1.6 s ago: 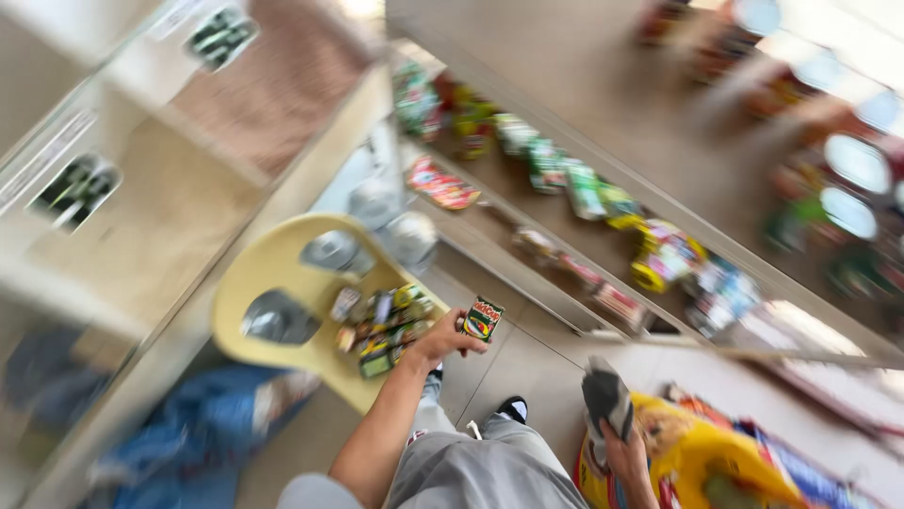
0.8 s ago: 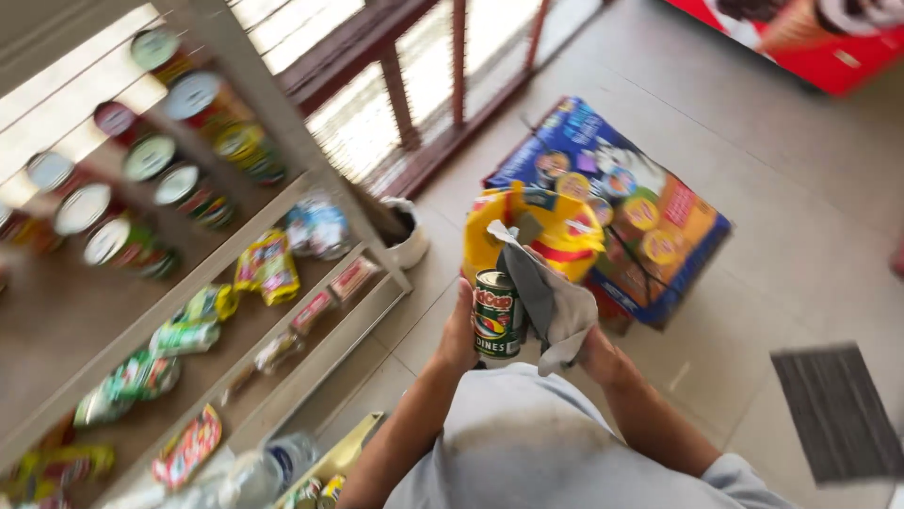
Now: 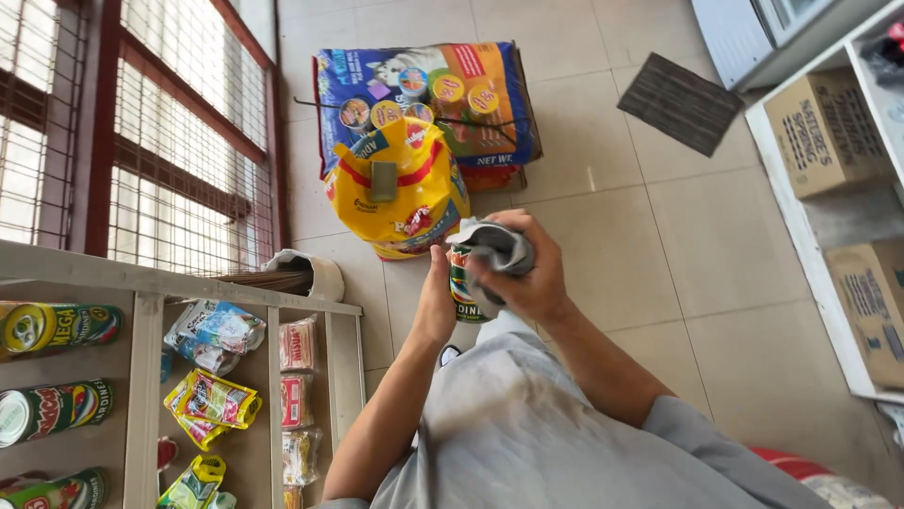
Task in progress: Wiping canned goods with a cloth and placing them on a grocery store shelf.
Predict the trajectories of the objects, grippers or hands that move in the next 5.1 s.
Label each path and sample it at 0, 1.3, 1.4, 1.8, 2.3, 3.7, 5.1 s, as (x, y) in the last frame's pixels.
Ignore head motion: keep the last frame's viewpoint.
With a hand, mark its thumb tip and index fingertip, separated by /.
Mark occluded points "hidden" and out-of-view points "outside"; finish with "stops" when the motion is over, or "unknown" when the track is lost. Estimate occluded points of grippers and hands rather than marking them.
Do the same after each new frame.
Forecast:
green sardine can: (468, 286) (323, 355) (300, 345) (330, 302) (302, 342) (427, 280) (472, 179)
gray and white cloth: (497, 252) (297, 324) (271, 332) (300, 261) (257, 344) (426, 246) (480, 128)
left hand: (435, 242)/(481, 236) (267, 346)/(321, 322) (243, 345)/(303, 316) (276, 306)/(323, 267) (330, 342)/(266, 368) (381, 254)/(415, 232) (451, 148)/(456, 131)
right hand: (468, 269)/(493, 232) (289, 342)/(275, 311) (310, 394)/(240, 316) (298, 291)/(275, 252) (317, 379)/(219, 344) (404, 272)/(409, 220) (463, 134)/(468, 111)

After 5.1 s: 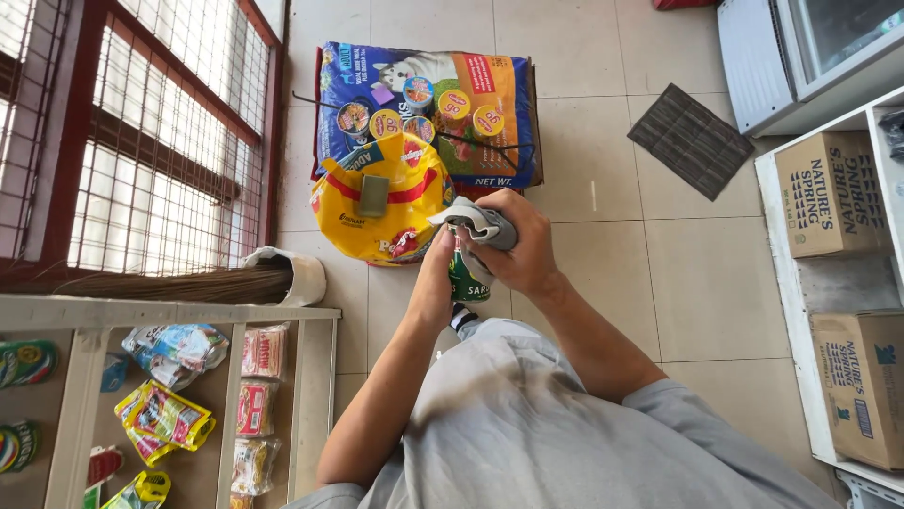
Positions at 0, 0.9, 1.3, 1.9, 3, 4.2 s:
green sardine can: (468, 269) (435, 211) (420, 186) (404, 216) (389, 195) (398, 203)
gray and white cloth: (480, 230) (457, 171) (434, 170) (415, 191) (393, 183) (402, 170)
left hand: (448, 236)/(459, 209) (414, 147)/(452, 143) (393, 143)/(441, 148) (377, 152)/(418, 164) (358, 136)/(403, 150) (421, 249)/(419, 159)
right hand: (459, 236)/(470, 209) (433, 232)/(463, 130) (404, 222)/(436, 132) (393, 204)/(413, 161) (353, 226)/(395, 148) (369, 224)/(412, 137)

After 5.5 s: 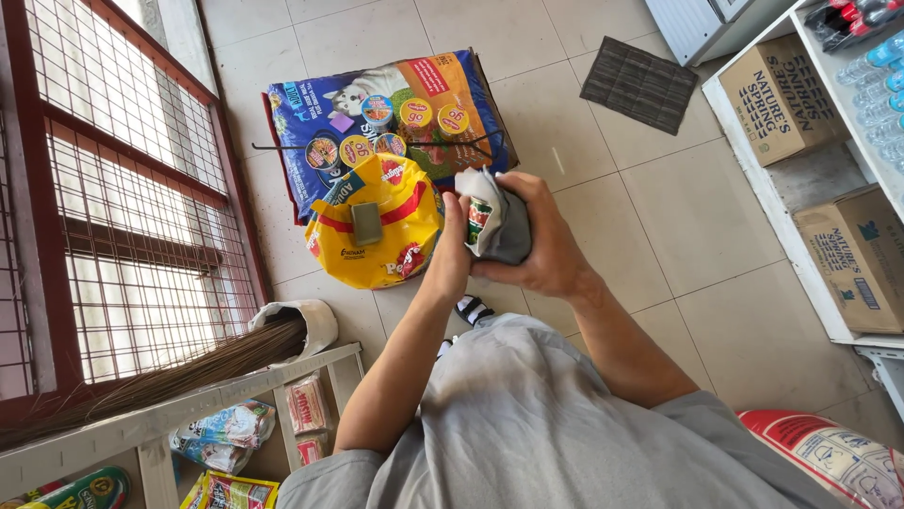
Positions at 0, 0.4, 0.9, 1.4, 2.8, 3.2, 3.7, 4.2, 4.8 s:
green sardine can: (479, 219) (487, 244) (484, 242) (490, 241) (481, 231) (489, 241) (484, 262) (473, 227) (476, 224)
gray and white cloth: (496, 216) (529, 205) (511, 208) (509, 215) (497, 215) (509, 217) (502, 230) (517, 232) (498, 236)
left hand: (457, 175)/(488, 175) (477, 209)/(496, 199) (456, 193)/(502, 199) (469, 198)/(479, 190) (446, 190)/(457, 192) (457, 192)/(475, 181) (472, 221)/(472, 195) (514, 263)/(490, 215) (515, 263)/(495, 210)
right hand: (467, 270)/(499, 181) (502, 209)/(523, 193) (485, 216)/(502, 188) (484, 239)/(504, 188) (465, 270)/(497, 183) (476, 252)/(500, 192) (489, 255)/(492, 204) (495, 248)/(498, 218) (477, 249)/(479, 215)

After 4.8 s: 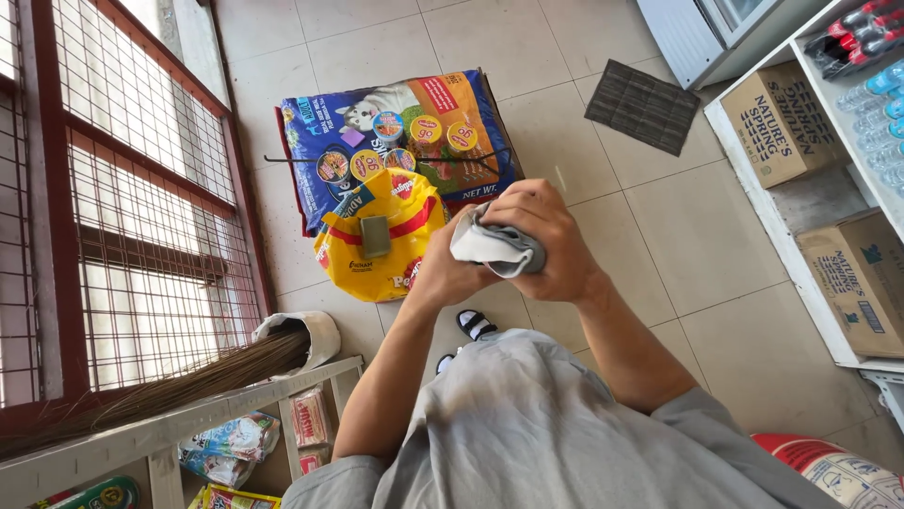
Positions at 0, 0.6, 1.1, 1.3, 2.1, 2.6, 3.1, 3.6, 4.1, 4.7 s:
green sardine can: (477, 233) (475, 237) (479, 249) (478, 249) (473, 249) (470, 249) (471, 250) (496, 268) (503, 273) (490, 276)
gray and white cloth: (499, 245) (508, 247) (504, 243) (500, 259) (496, 249) (498, 263) (502, 269) (528, 280) (529, 270) (523, 295)
left hand: (516, 271)/(496, 220) (509, 276)/(490, 217) (511, 279)/(498, 222) (498, 281)/(491, 222) (511, 277)/(495, 232) (504, 293)/(488, 243) (499, 291)/(487, 236) (503, 302)/(503, 251) (524, 312)/(506, 259) (509, 302)/(496, 253)
right hand: (479, 257)/(481, 224) (496, 257)/(493, 227) (499, 253)/(490, 217) (482, 273)/(477, 234) (479, 260)/(476, 227) (476, 283)/(476, 245) (483, 294)/(487, 253) (509, 290)/(520, 267) (513, 273)/(532, 260) (499, 301)/(517, 283)

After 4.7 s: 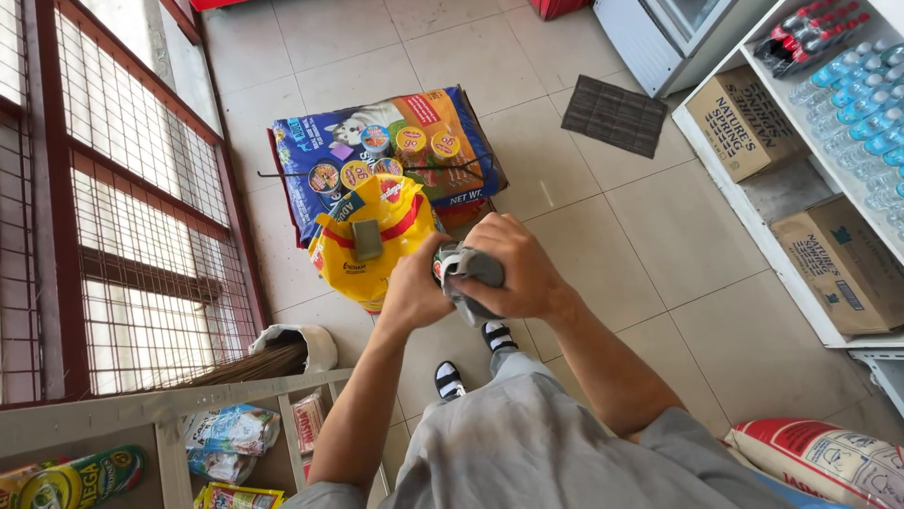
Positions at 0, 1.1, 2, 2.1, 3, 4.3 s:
green sardine can: (448, 267) (441, 264) (425, 263) (422, 258) (434, 253) (445, 242)
gray and white cloth: (472, 277) (518, 268) (467, 259) (450, 271) (453, 270) (471, 257)
left hand: (467, 290)/(453, 246) (437, 237)/(449, 234) (395, 228)/(417, 236) (396, 225)/(418, 234) (402, 222)/(428, 229) (418, 205)/(449, 215)
right hand: (449, 284)/(466, 267) (516, 287)/(506, 242) (447, 275)/(459, 231) (437, 288)/(447, 239) (452, 300)/(459, 245) (461, 279)/(477, 230)

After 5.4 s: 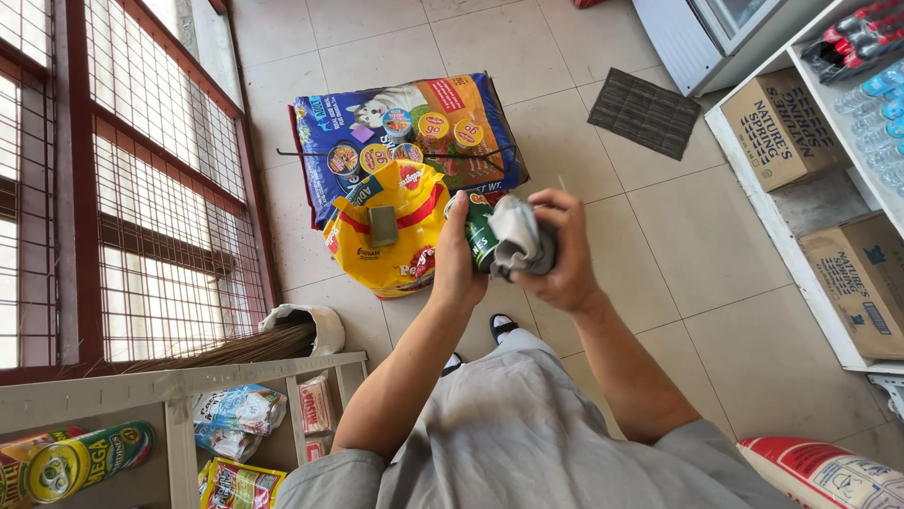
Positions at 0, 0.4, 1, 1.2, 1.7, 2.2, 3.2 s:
green sardine can: (476, 229) (466, 229) (446, 232) (439, 233) (368, 357) outside outside
gray and white cloth: (520, 238) (505, 240) (476, 239) (493, 221) (426, 373) outside outside
left hand: (456, 189)/(480, 203) (448, 190)/(469, 200) (424, 191)/(437, 196) (411, 208)/(419, 212) (339, 377)/(354, 352) outside outside
right hand: (499, 273)/(527, 217) (490, 281)/(510, 215) (468, 281)/(476, 215) (492, 254)/(473, 209) (439, 388)/(406, 380) outside outside

